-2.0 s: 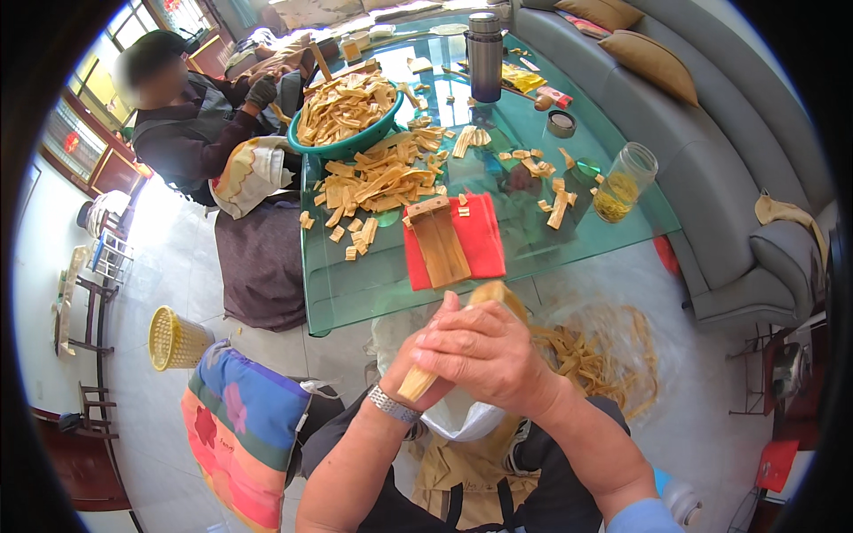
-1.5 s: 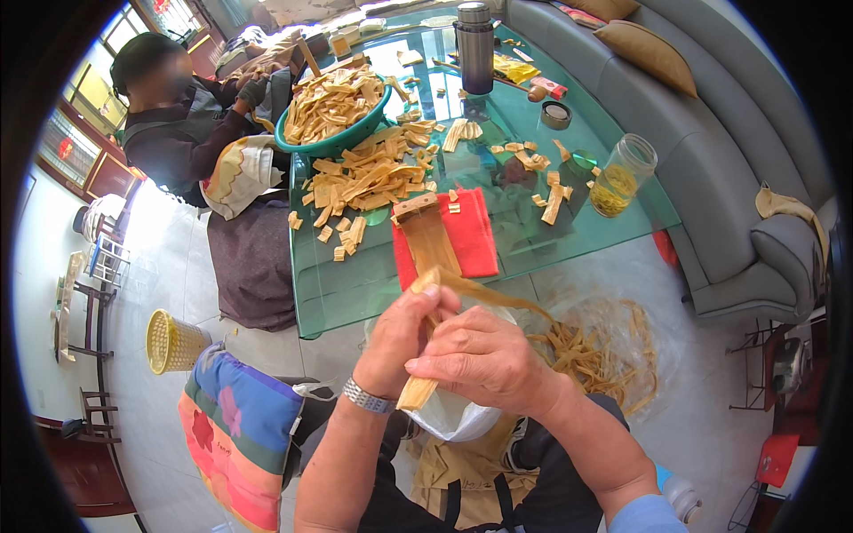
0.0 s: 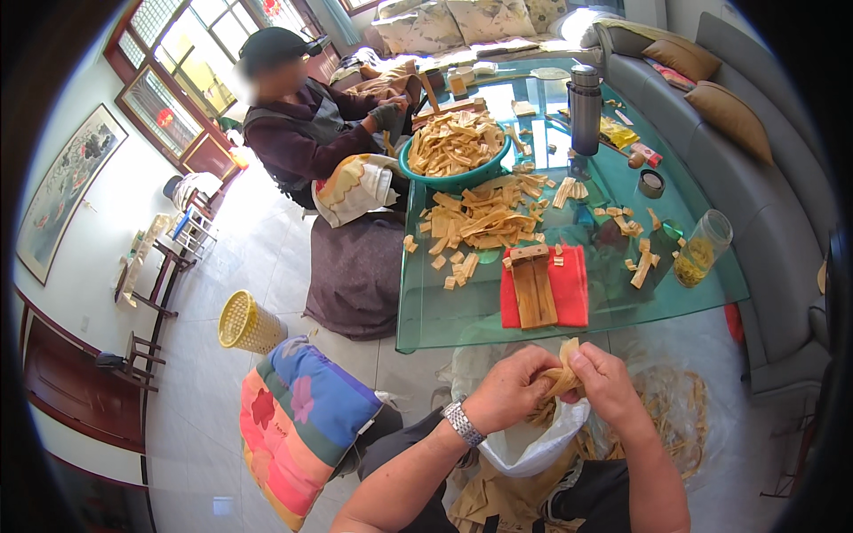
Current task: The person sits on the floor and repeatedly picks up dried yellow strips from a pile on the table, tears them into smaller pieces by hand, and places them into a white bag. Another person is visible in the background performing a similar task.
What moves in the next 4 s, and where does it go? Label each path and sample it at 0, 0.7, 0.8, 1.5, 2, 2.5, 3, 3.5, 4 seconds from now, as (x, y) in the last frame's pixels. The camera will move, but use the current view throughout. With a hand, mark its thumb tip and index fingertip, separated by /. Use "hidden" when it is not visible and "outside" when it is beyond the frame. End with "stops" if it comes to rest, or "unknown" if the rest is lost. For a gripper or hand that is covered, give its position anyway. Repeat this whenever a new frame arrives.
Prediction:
long dried yellow strip: (564, 373) (554, 367) (552, 363) (549, 351) (530, 347) (540, 373) (512, 442) (540, 310) (548, 307)
left hand: (547, 383)/(557, 371) (549, 372)/(549, 360) (550, 370)/(551, 357) (532, 356)/(540, 350) (501, 332)/(507, 336) (532, 385)/(545, 358) (503, 451)/(492, 451) (513, 314)/(520, 305) (511, 313)/(508, 311)
right hand: (573, 353)/(567, 370) (551, 372)/(553, 370) (551, 372)/(553, 371) (563, 350)/(551, 360) (548, 369)/(550, 366) (539, 378)/(538, 367) (525, 450)/(548, 446) (571, 320)/(567, 303) (569, 312)/(568, 308)

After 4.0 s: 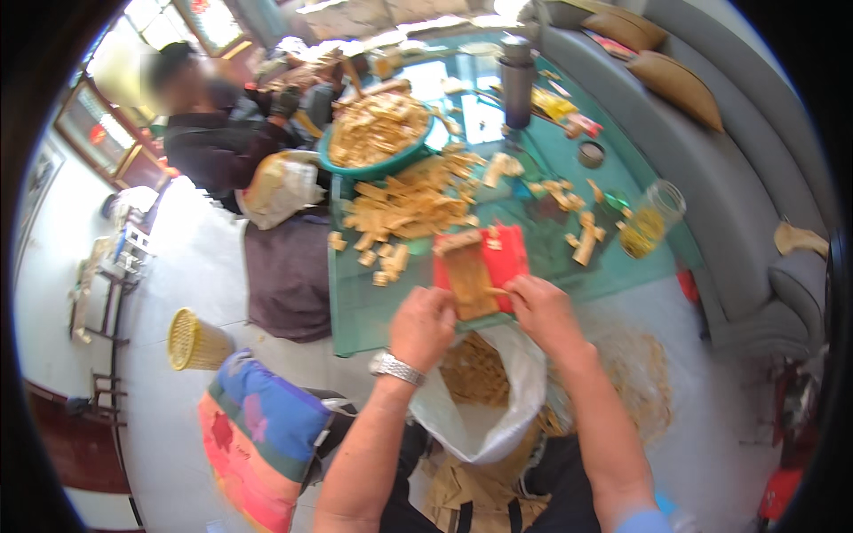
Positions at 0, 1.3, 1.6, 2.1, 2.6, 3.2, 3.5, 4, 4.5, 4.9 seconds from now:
long dried yellow strip: (490, 292) (502, 361) (483, 367) (483, 374) (479, 351) (482, 352) (475, 359) (473, 369) (472, 360) (476, 358)
left hand: (451, 303)/(448, 300) (505, 388)/(499, 401) (474, 386)/(476, 380) (474, 368)/(484, 350) (474, 356)/(475, 343) (449, 339)/(452, 353) (452, 359)/(448, 341) (473, 379)/(483, 362) (452, 361)/(471, 341) (469, 370)/(474, 344)
right hand: (513, 295)/(512, 291) (503, 358)/(508, 349) (491, 352)/(499, 353) (482, 353)/(482, 374) (489, 352)/(492, 354) (504, 329)/(497, 341) (495, 359)/(499, 362) (485, 369)/(482, 364) (495, 359)/(492, 347) (492, 372)/(500, 357)

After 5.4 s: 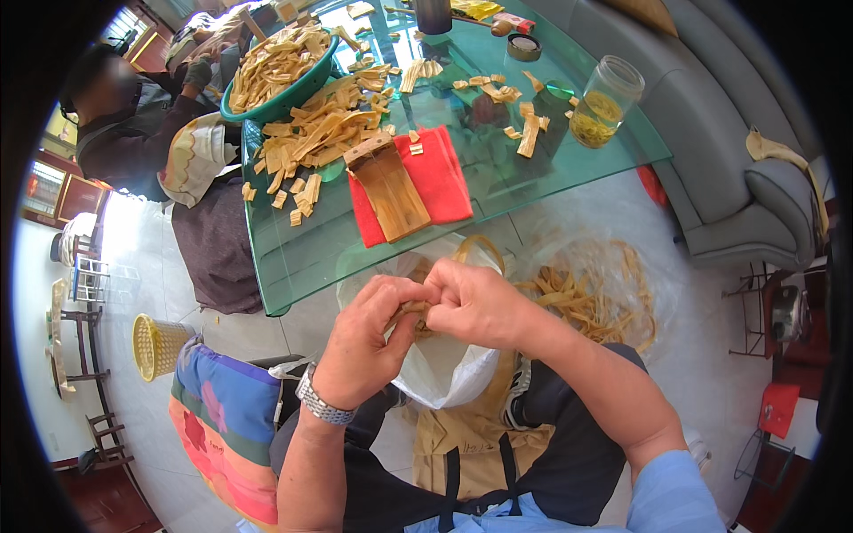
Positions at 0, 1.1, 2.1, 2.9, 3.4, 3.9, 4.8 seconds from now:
long dried yellow strip: (418, 306) (428, 315) (422, 199) (413, 218) (444, 269) (431, 294) (407, 274)
left hand: (412, 319)/(427, 296) (410, 331)/(403, 321) (366, 222)/(360, 214) (398, 222)/(430, 211) (447, 296)/(458, 297) (416, 287)/(427, 266) (397, 288)/(402, 271)
right hand: (428, 314)/(434, 301) (445, 309)/(448, 297) (448, 198)/(440, 188) (388, 334)/(370, 317) (437, 252)/(439, 238) (432, 267)/(425, 292) (420, 255)/(416, 280)

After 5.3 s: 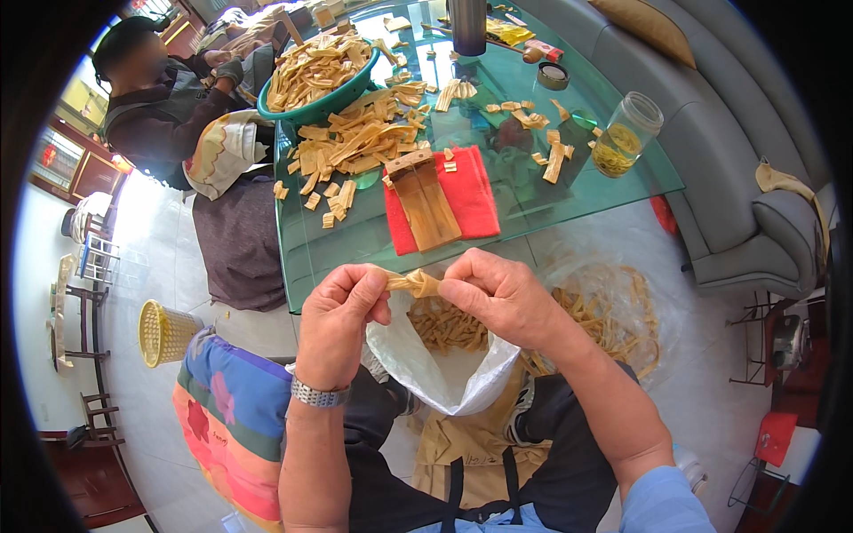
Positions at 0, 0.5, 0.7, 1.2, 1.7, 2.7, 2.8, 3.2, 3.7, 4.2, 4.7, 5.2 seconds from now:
long dried yellow strip: (417, 282) (441, 344) (455, 384) (432, 273) (431, 224) (427, 282) (437, 272) (421, 256) (468, 316) (464, 307) (439, 304) (436, 291)
left hand: (379, 278)/(382, 277) (447, 365)/(442, 345) (461, 409)/(451, 411) (411, 282)/(414, 282) (402, 228)/(399, 219) (445, 253)/(474, 247) (450, 254)/(476, 248) (404, 251)/(430, 247) (487, 313)/(505, 302) (456, 322)/(463, 318) (438, 306)/(442, 285) (427, 300)/(433, 257)
right hand: (441, 290)/(447, 291) (438, 355)/(441, 348) (456, 396)/(475, 395) (459, 279)/(450, 262) (462, 220)/(456, 208) (434, 350)/(424, 339) (440, 345)/(433, 331) (450, 320)/(430, 306) (461, 315)/(458, 298) (470, 277)/(473, 302) (446, 289)/(450, 306) (452, 280)/(448, 290)

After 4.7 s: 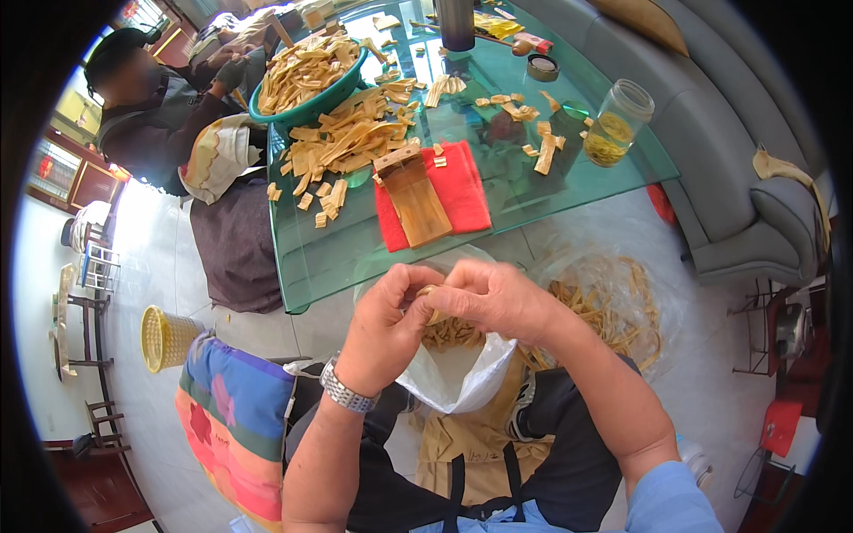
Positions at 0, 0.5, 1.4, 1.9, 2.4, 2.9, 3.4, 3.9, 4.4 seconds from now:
long dried yellow strip: (433, 298) (428, 286) (416, 287) (435, 311) (417, 293) (432, 226) (420, 277) (419, 271) (447, 283)
left hand: (432, 301)/(436, 280) (420, 295)/(425, 252) (372, 269)/(382, 290) (448, 336)/(442, 325) (404, 304)/(409, 300) (407, 236)/(403, 231) (405, 252)/(411, 262) (411, 250)/(448, 238) (439, 269)/(461, 255)
right hand: (439, 284)/(444, 301) (444, 274)/(441, 285) (449, 293)/(459, 296) (435, 322)/(449, 316) (448, 300)/(446, 289) (456, 222)/(452, 213) (447, 269)/(443, 263) (429, 313)/(422, 299) (441, 331)/(435, 321)

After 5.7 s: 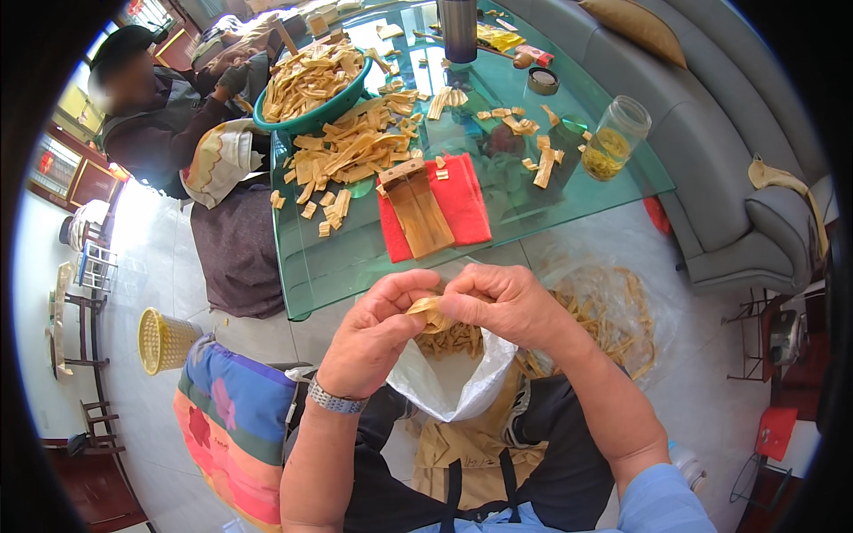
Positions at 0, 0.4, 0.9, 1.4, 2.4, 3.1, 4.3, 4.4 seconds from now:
long dried yellow strip: (429, 312) (441, 284) (415, 282) (436, 325) (442, 222) (448, 272) (450, 298) (448, 299)
left hand: (421, 309)/(429, 281) (428, 298)/(436, 281) (373, 278)/(383, 274) (439, 337)/(435, 330) (403, 240)/(401, 236) (441, 274)/(465, 263) (449, 303)/(453, 281) (445, 299)/(450, 276)
right hand: (441, 303)/(447, 305) (450, 274)/(443, 288) (443, 296)/(449, 293) (436, 327)/(443, 324) (465, 228)/(461, 219) (429, 340)/(422, 331) (456, 291)/(463, 294) (458, 290)/(458, 289)

